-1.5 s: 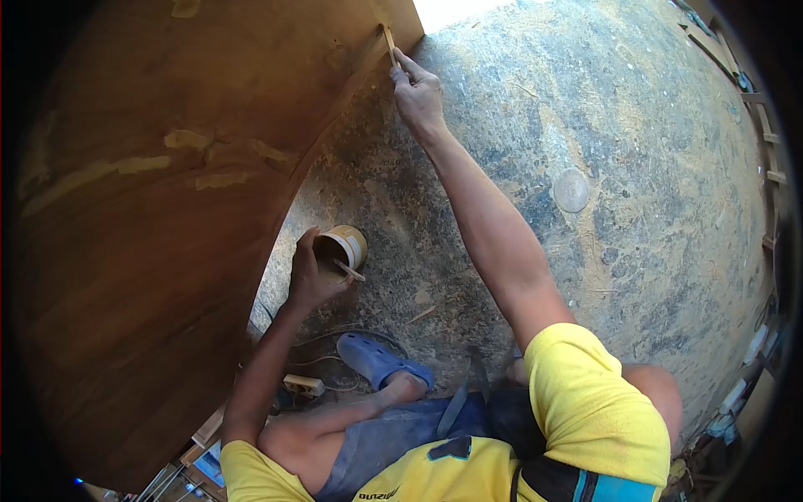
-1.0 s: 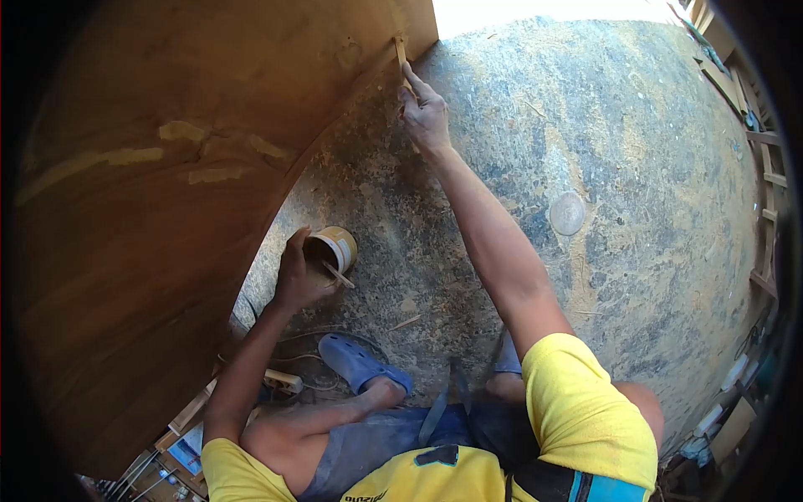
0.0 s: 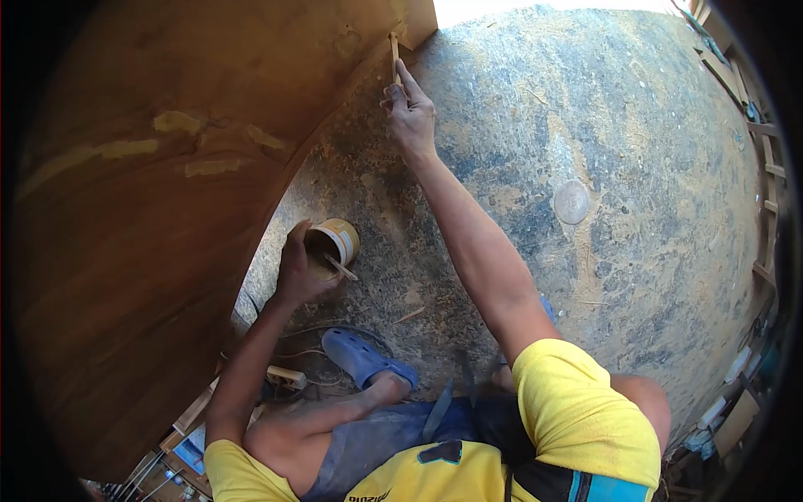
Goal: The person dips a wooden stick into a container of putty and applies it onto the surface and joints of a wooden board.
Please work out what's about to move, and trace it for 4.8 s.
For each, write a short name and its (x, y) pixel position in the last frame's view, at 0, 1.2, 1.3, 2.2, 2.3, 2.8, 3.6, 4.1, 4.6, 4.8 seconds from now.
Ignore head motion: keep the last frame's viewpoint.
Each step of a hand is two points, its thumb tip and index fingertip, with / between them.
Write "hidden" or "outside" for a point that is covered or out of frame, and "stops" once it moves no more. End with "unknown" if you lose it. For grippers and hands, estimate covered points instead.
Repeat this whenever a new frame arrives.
flat wooden putty stick: (395, 69) (374, 81) (363, 64) (357, 206) (353, 240) (355, 239) (358, 236) (345, 242) (296, 269) (226, 296)
left hand: (337, 274)/(308, 220) (339, 273)/(307, 221) (337, 273)/(305, 221) (336, 274)/(310, 219) (344, 270)/(316, 216) (347, 271)/(316, 214) (334, 267)/(314, 219) (334, 274)/(321, 227) (308, 273)/(302, 268) (299, 267)/(292, 263)
right hand: (390, 87)/(399, 63) (371, 100)/(380, 69) (359, 88)/(370, 56) (373, 207)/(361, 201) (380, 239)/(378, 236) (343, 255)/(346, 253) (361, 233)/(365, 229) (356, 242)/(357, 235) (289, 277)/(275, 251) (228, 310)/(209, 277)

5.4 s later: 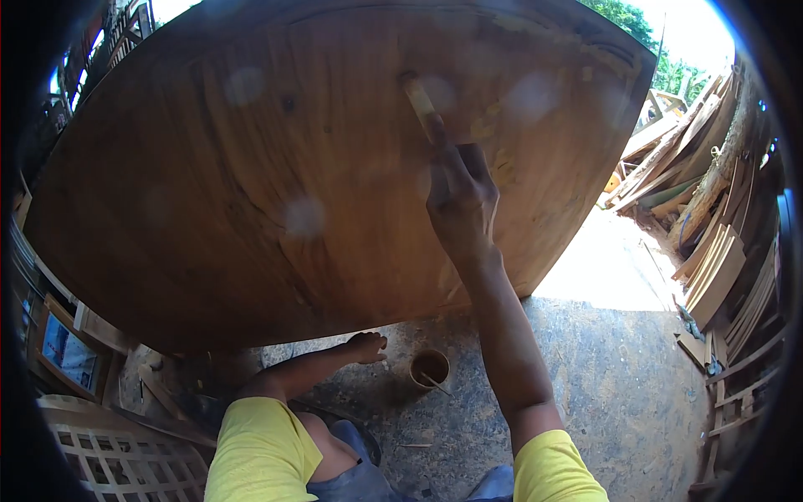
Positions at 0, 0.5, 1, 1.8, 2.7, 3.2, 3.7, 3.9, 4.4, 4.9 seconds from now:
flat wooden putty stick: (429, 119) (428, 112) (430, 97) (442, 55) (433, 104) (431, 181) (469, 311) (461, 333) (445, 354) (437, 361)
left hand: (385, 360)/(380, 348) (380, 355)/(374, 347) (380, 359)/(374, 351) (380, 359)/(374, 353) (383, 359)/(376, 354) (379, 358)/(374, 352) (382, 361)/(377, 355) (390, 378)/(393, 357) (430, 391)/(429, 351) (429, 391)/(423, 355)
right hand: (439, 156)/(433, 118) (445, 166)/(437, 119) (441, 158)/(440, 106) (446, 110)/(449, 43) (443, 154)/(436, 110) (443, 230)/(443, 192) (486, 320)/(475, 303) (476, 338)/(470, 335) (453, 359)/(454, 359) (441, 362)/(444, 363)

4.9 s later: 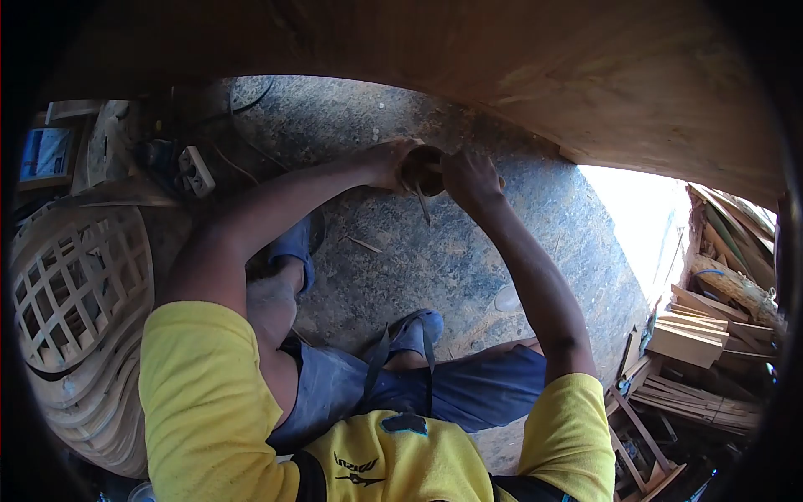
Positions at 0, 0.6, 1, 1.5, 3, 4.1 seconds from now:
flat wooden putty stick: (439, 168) (459, 182) (462, 184) (438, 188) hidden hidden
left hand: (410, 198)/(427, 149) (390, 127)/(407, 91) unknown
right hand: (445, 173)/(447, 175) (476, 185)/(476, 187) (483, 198)/(474, 186) (454, 200)/(451, 191) unknown

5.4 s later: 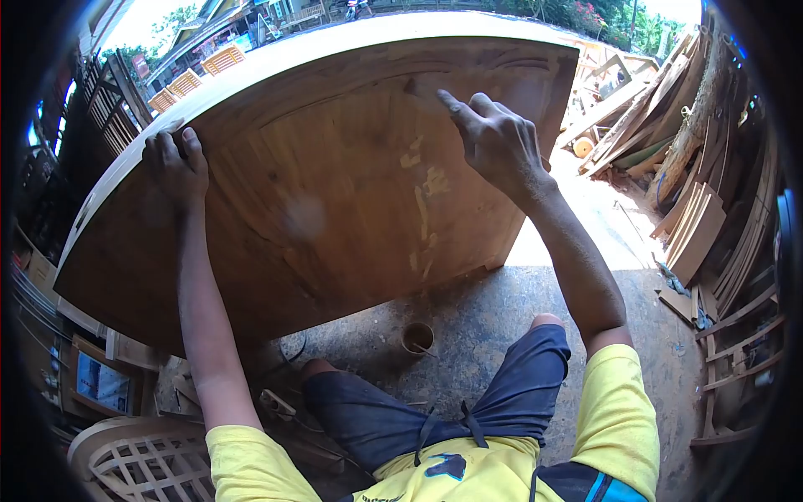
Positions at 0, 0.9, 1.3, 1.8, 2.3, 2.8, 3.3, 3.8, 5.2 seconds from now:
flat wooden putty stick: (433, 95) (366, 111) (356, 119) (336, 132) (328, 124) (392, 94) (358, 113) (348, 134) (340, 128)
right hand: (472, 127)/(442, 95) (378, 147)/(373, 113) (368, 157)/(359, 121) (347, 167)/(342, 134) (373, 150)/(337, 119) (432, 131)/(400, 95) (379, 151)/(363, 113) (374, 171)/(357, 128) (346, 168)/(347, 131)

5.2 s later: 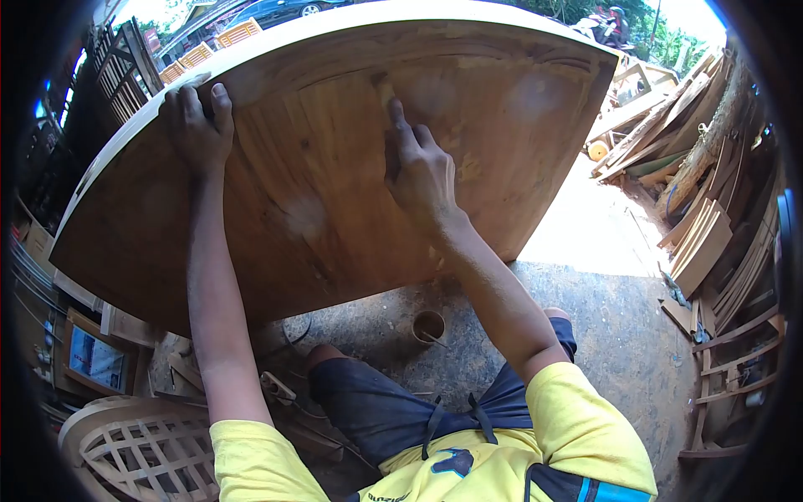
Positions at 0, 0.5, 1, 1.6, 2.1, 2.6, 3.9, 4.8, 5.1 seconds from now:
flat wooden putty stick: (388, 99) (400, 95) (441, 91) (468, 90) (463, 122) (423, 59) (420, 66) (438, 51) (461, 42)
right hand: (389, 142)/(395, 103) (412, 135)/(410, 99) (447, 126)/(449, 94) (474, 125)/(476, 96) (469, 115)/(456, 96) (438, 102)/(437, 54) (426, 106)/(428, 64) (470, 86)/(442, 48) (496, 87)/(471, 49)

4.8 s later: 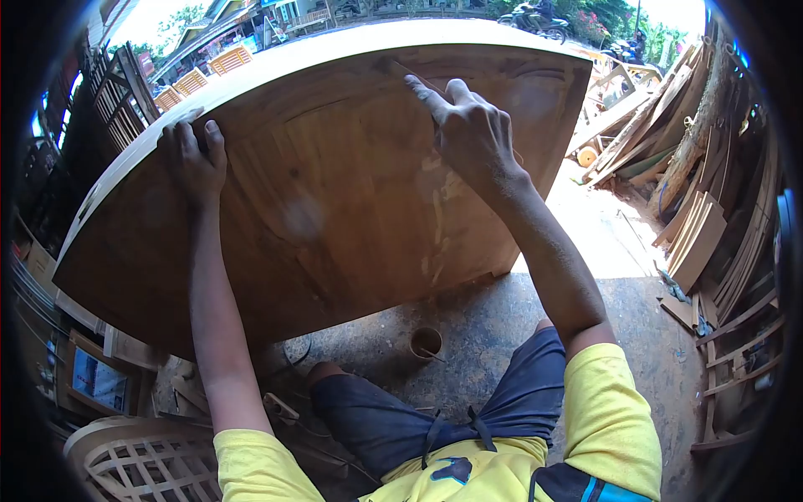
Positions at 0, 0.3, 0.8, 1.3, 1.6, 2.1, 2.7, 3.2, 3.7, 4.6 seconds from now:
flat wooden putty stick: (410, 78) (431, 68) (478, 85) (450, 84) (452, 71) (463, 71) (453, 66) (468, 77) (452, 72) (486, 183)
right hand: (442, 109)/(414, 75) (467, 107)/(440, 74) (472, 104)/(479, 74) (457, 124)/(453, 86) (461, 116)/(456, 77) (470, 107)/(468, 74) (473, 109)/(461, 71) (476, 111)/(475, 82) (455, 112)/(457, 77) (482, 196)/(481, 176)

